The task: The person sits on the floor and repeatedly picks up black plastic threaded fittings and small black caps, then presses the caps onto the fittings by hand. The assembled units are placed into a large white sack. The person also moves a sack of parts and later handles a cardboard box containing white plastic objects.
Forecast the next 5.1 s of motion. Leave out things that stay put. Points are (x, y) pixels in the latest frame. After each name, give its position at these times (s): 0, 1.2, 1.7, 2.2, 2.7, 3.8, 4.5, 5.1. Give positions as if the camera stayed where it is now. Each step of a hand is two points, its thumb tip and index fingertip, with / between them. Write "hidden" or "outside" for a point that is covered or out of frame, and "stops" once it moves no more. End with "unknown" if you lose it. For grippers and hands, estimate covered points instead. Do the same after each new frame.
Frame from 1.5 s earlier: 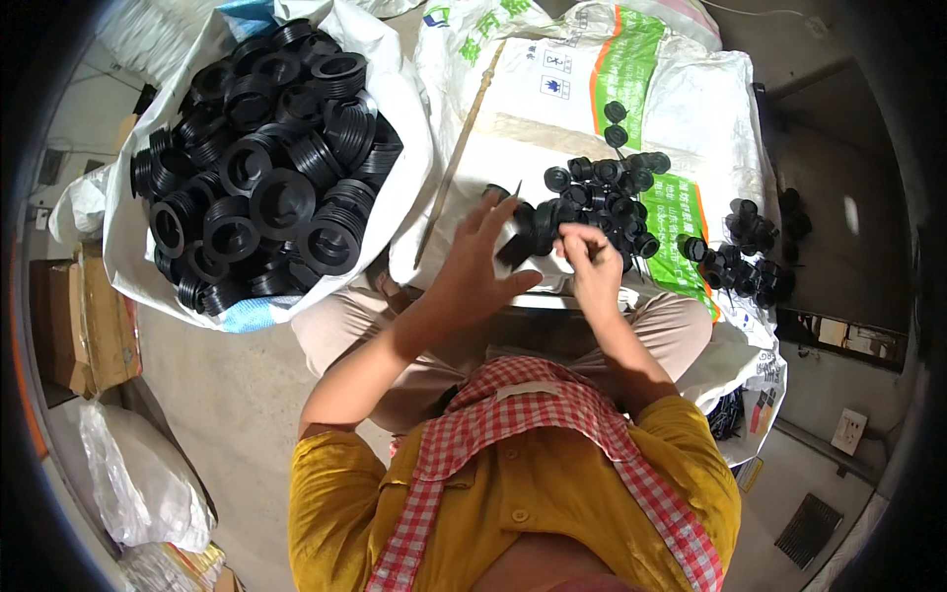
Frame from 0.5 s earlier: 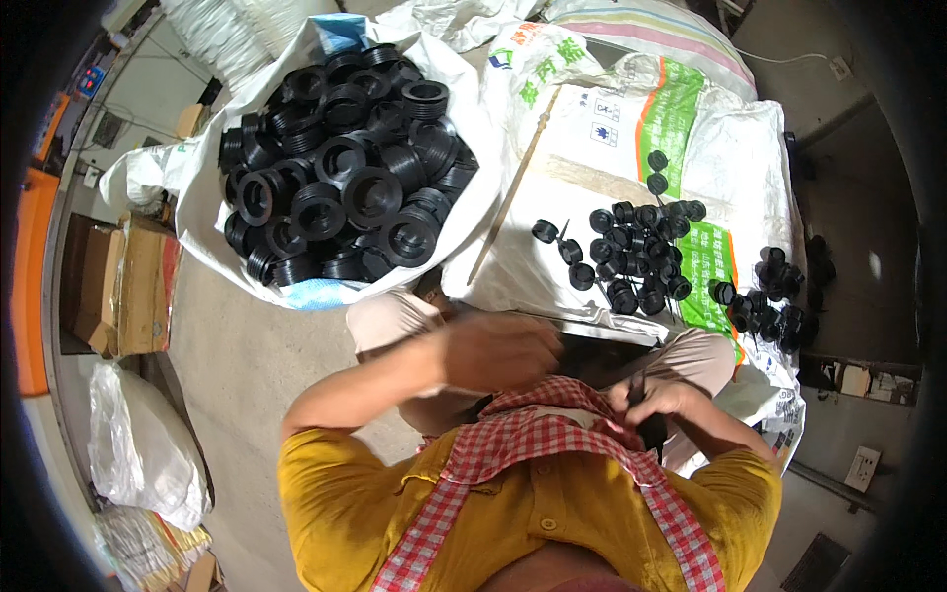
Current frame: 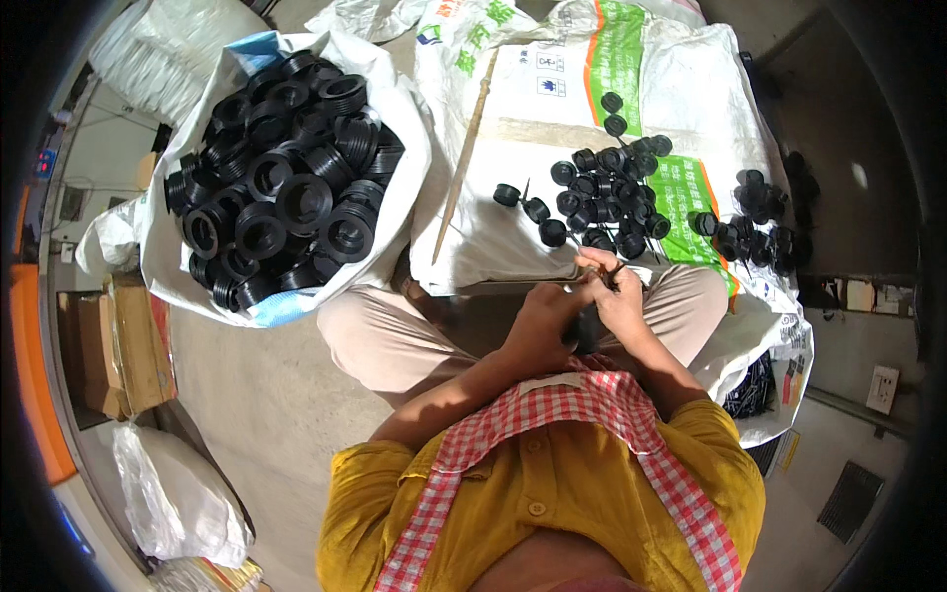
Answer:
pair of black plastic caps on a sprue: (521, 203) (517, 202) (520, 222) (551, 297) (641, 386) (171, 190) hidden hidden
pair of black plastic caps on a sprue: hidden hidden hidden (565, 226) (565, 226) (558, 233) (536, 298) (556, 367)
left hand: (574, 337)/(588, 301) (527, 300)/(536, 265) (518, 224)/(494, 191) (543, 301)/(555, 274) (519, 360)/(536, 353) (183, 178)/(158, 157) (539, 300)/(539, 290) (512, 373)/(533, 366)
right hand: (599, 269)/(594, 247) (529, 202)/(543, 188) (539, 239)/(531, 220) (563, 307)/(569, 301) (606, 383)/(612, 387) (576, 226)/(568, 214) (576, 316)/(564, 288) (566, 373)/(563, 375)

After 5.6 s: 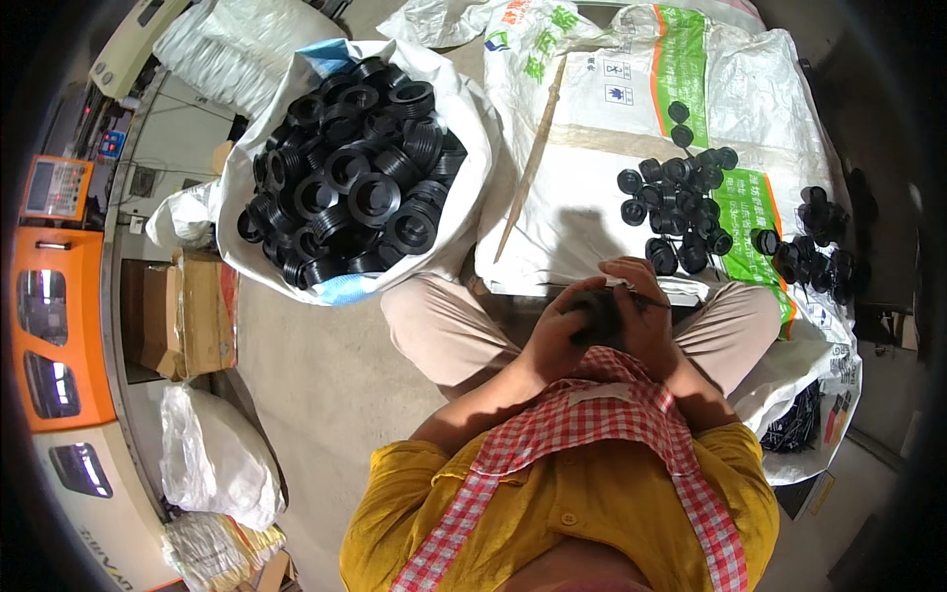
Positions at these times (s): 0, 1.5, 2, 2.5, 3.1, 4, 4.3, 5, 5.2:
pair of black plastic caps on a sprue: (661, 256) (627, 252) (589, 337) (512, 305) (459, 226) hidden hidden hidden hidden
pair of black plastic caps on a sprue: hidden hidden (668, 237) (668, 237) (647, 238) (580, 276) (559, 311) (603, 308) (594, 307)
left hand: (602, 325)/(609, 296) (586, 278)/(586, 251) (578, 345)/(588, 327) (534, 314)/(534, 273) (442, 246)/(440, 198) (557, 275)/(567, 249) (554, 296)/(571, 283) (609, 336)/(619, 282) (603, 326)/(606, 284)
right hand: (622, 285)/(612, 275) (629, 269)/(643, 245) (596, 333)/(596, 326) (654, 328)/(661, 328) (651, 231)/(647, 222) (623, 290)/(648, 245) (584, 330)/(586, 307) (632, 267)/(616, 269) (610, 282)/(616, 261)

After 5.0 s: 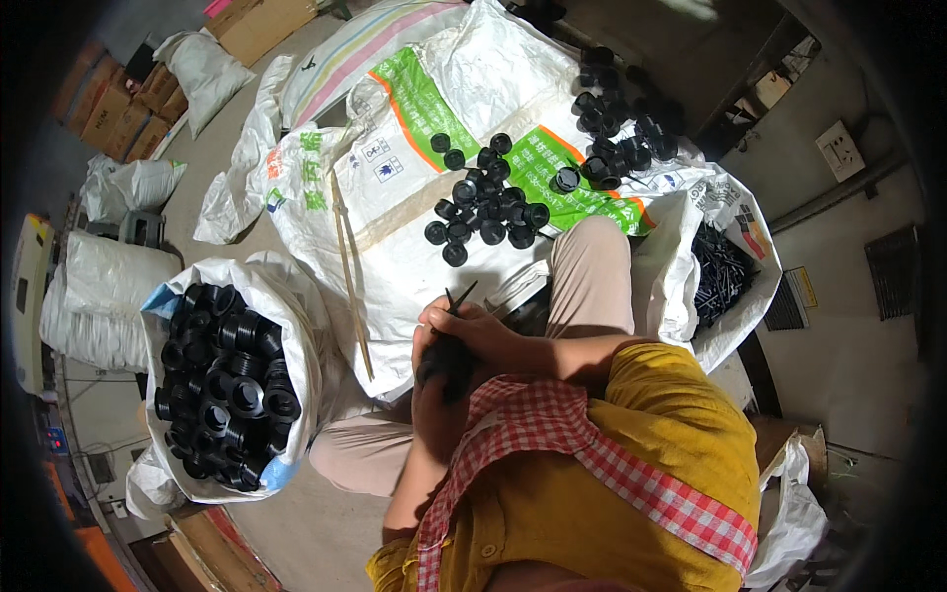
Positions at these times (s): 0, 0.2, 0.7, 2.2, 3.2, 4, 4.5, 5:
pair of black plastic caps on a sprue: (447, 360) (448, 361) (167, 403) hidden hidden hidden hidden hidden
pair of black plastic caps on a sprue: hidden hidden hidden (459, 248) (422, 333) (481, 389) (435, 361) (174, 411)
left hand: (470, 374)/(440, 333) (463, 370)/(440, 339) (171, 405)/(146, 391) (442, 353)/(435, 328) (420, 346)/(421, 319) (466, 422)/(473, 413) (442, 371)/(433, 339) (176, 415)/(150, 410)
right hand: (431, 318)/(426, 328) (439, 336)/(434, 316) (735, 211)/(763, 191) (458, 272)/(452, 239) (463, 334)/(456, 302) (507, 405)/(516, 409) (432, 316)/(421, 315) (443, 241)/(446, 233)

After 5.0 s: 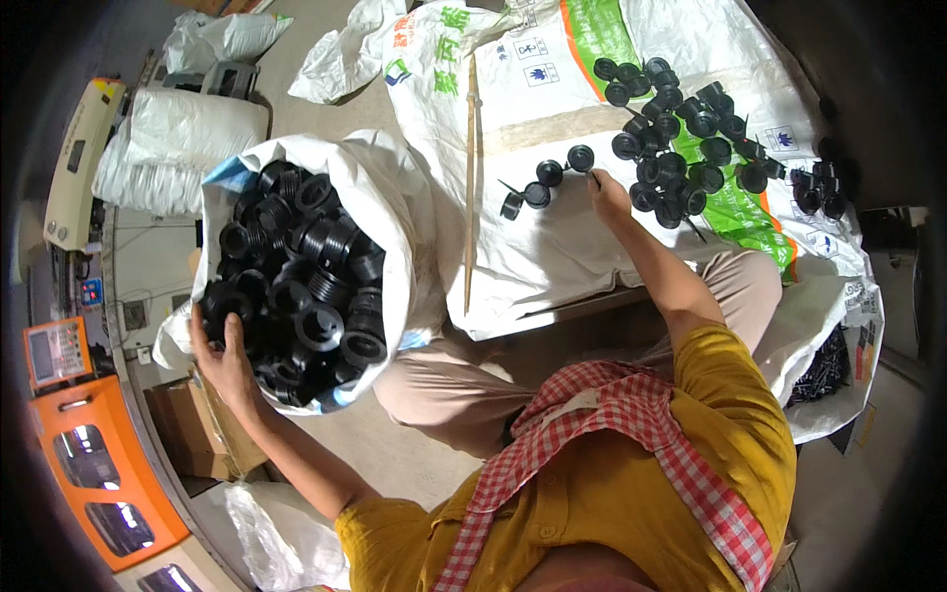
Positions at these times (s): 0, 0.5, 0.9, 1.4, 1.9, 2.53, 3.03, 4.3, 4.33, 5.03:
pair of black plastic caps on a sprue: (565, 166) (574, 177) (568, 317) (583, 440) (570, 386) (217, 317) hidden hidden hidden hidden
pair of black plastic caps on a sprue: (524, 200) (524, 200) (524, 200) (524, 200) (524, 200) (524, 200) (530, 197) (566, 349) (568, 359) (587, 369)
left hand: (227, 317)/(196, 305) (520, 332)/(510, 298) (540, 299)/(534, 271) (537, 401)/(560, 395) (571, 363)/(566, 304) (228, 321)/(196, 303) (535, 355)/(545, 329) (566, 361)/(571, 334) (561, 371)/(571, 345) (578, 358)/(585, 317)
right hand: (589, 181)/(593, 173) (571, 194)/(571, 193) (580, 310)/(579, 253) (588, 411)/(576, 393) (568, 307)/(559, 304) (838, 305)/(865, 282) (549, 197)/(551, 180) (581, 359)/(582, 341) (584, 369)/(583, 354) (594, 328)/(577, 319)

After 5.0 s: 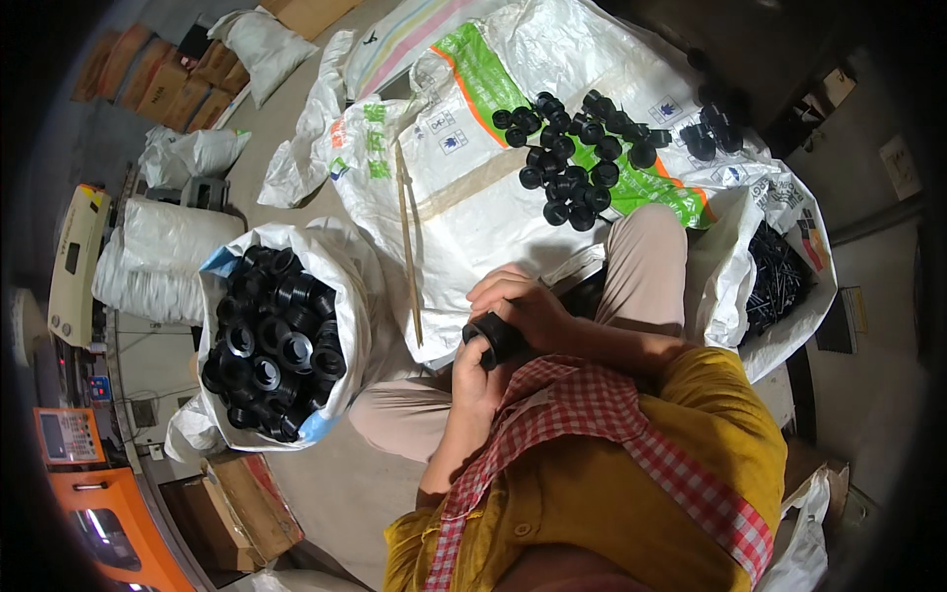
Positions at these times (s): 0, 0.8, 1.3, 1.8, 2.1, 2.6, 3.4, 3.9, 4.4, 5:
pair of black plastic caps on a sprue: (494, 337) (200, 368) hidden hidden hidden hidden hidden hidden hidden hidden
pair of black plastic caps on a sprue: hidden hidden hidden (543, 112) (520, 123) (494, 267) (518, 256) (473, 325) (393, 366) (351, 367)
pair of black plastic caps on a sprue: hidden hidden hidden hidden hidden (515, 266) (535, 245) stops
pair of black plastic caps on a sprue: (509, 127) (509, 127) (509, 127) (509, 127) (486, 139) (458, 227) stops
left hand: (496, 340)/(497, 308) (210, 363)/(174, 359) (239, 369)/(211, 362) (218, 395)/(208, 392) (247, 389)/(214, 370) (236, 362)/(214, 353) (480, 350)/(478, 329) (476, 321)/(472, 308) (417, 363)/(408, 336) (368, 373)/(343, 349)
right hand: (493, 306)/(481, 305) (754, 202)/(763, 175) (574, 160)/(578, 147) (539, 123)/(550, 97) (505, 138)/(513, 128) (505, 275)/(500, 267) (526, 264)/(522, 258) (488, 316)/(485, 312) (532, 305)/(533, 314) (543, 248)/(536, 245)

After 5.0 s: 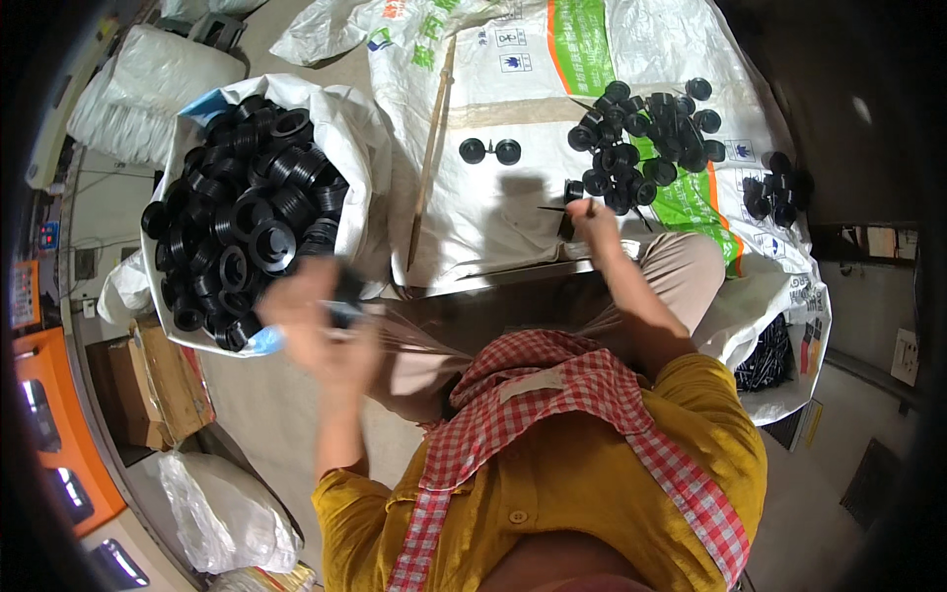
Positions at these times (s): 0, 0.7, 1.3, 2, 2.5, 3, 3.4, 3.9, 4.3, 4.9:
pair of black plastic caps on a sprue: (570, 210) (570, 210) (563, 211) (524, 287) (635, 371) (551, 321) (194, 267) hidden hidden hidden
pair of black plastic caps on a sprue: (490, 151) (490, 151) (490, 151) (490, 151) (490, 151) (490, 151) (490, 151) (487, 154) (488, 228) (422, 318)
left hand: (358, 303)/(338, 269) (456, 288)/(453, 249) (495, 329)/(499, 296) (515, 302)/(526, 280) (462, 355)/(470, 340) (529, 336)/(536, 305) (212, 263)/(164, 252) (458, 297)/(459, 272) (463, 264)/(435, 229) (440, 320)/(436, 283)
right hand: (574, 215)/(568, 208) (766, 238)/(776, 227) (559, 200)/(559, 188) (553, 304)/(531, 277) (581, 362)/(568, 360) (591, 243)/(603, 208) (776, 309)/(815, 274) (496, 171)/(498, 143) (499, 236)/(495, 230) (578, 298)/(570, 291)

